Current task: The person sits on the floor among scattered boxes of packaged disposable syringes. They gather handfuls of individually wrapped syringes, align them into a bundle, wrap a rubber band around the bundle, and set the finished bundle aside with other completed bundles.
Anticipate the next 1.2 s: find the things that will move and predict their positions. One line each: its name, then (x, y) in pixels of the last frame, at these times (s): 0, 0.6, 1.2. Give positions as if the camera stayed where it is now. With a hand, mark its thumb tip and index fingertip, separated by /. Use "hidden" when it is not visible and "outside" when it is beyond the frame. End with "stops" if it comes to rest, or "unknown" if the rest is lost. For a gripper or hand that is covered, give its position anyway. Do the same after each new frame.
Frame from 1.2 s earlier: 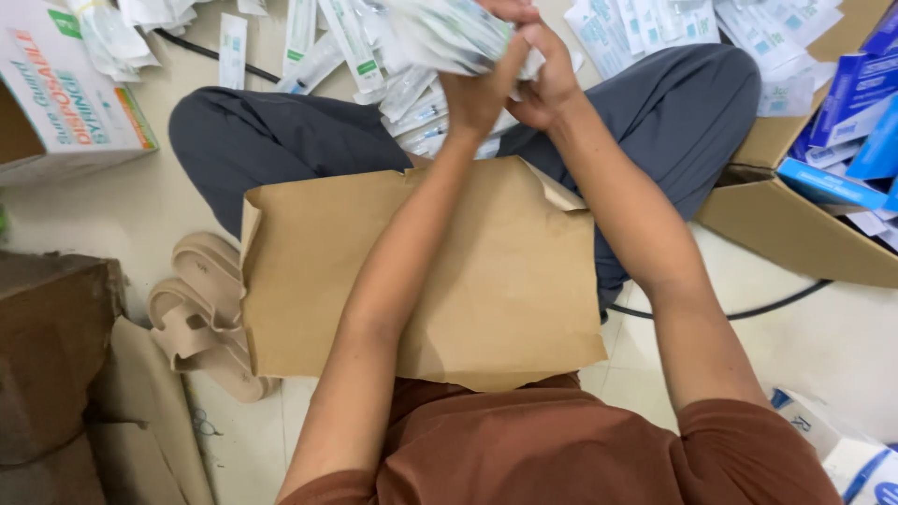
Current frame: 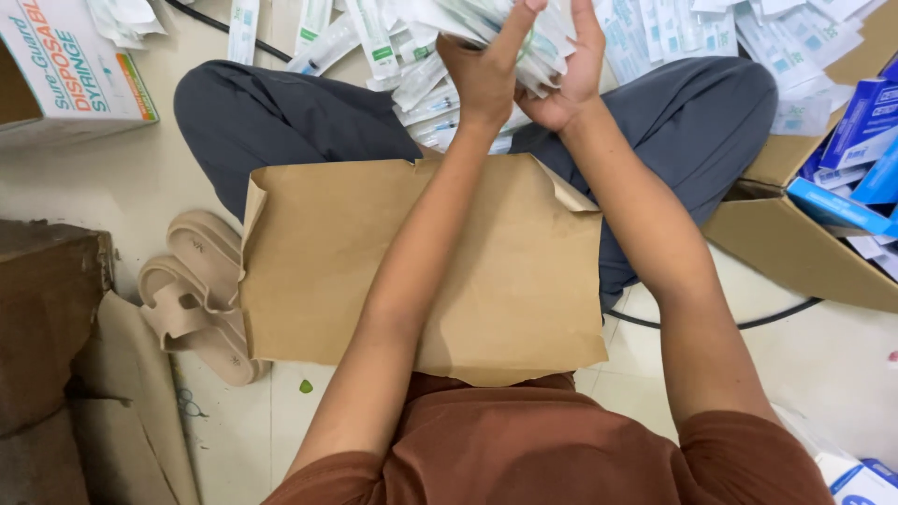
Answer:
bundle of wrapped syringes: (508, 31) (489, 37) (476, 31)
left hand: (521, 1)/(509, 4) (488, 3)/(474, 6) (487, 50)/(469, 22)
right hand: outside/(521, 4) (521, 32)/(481, 28) (515, 32)/(480, 41)

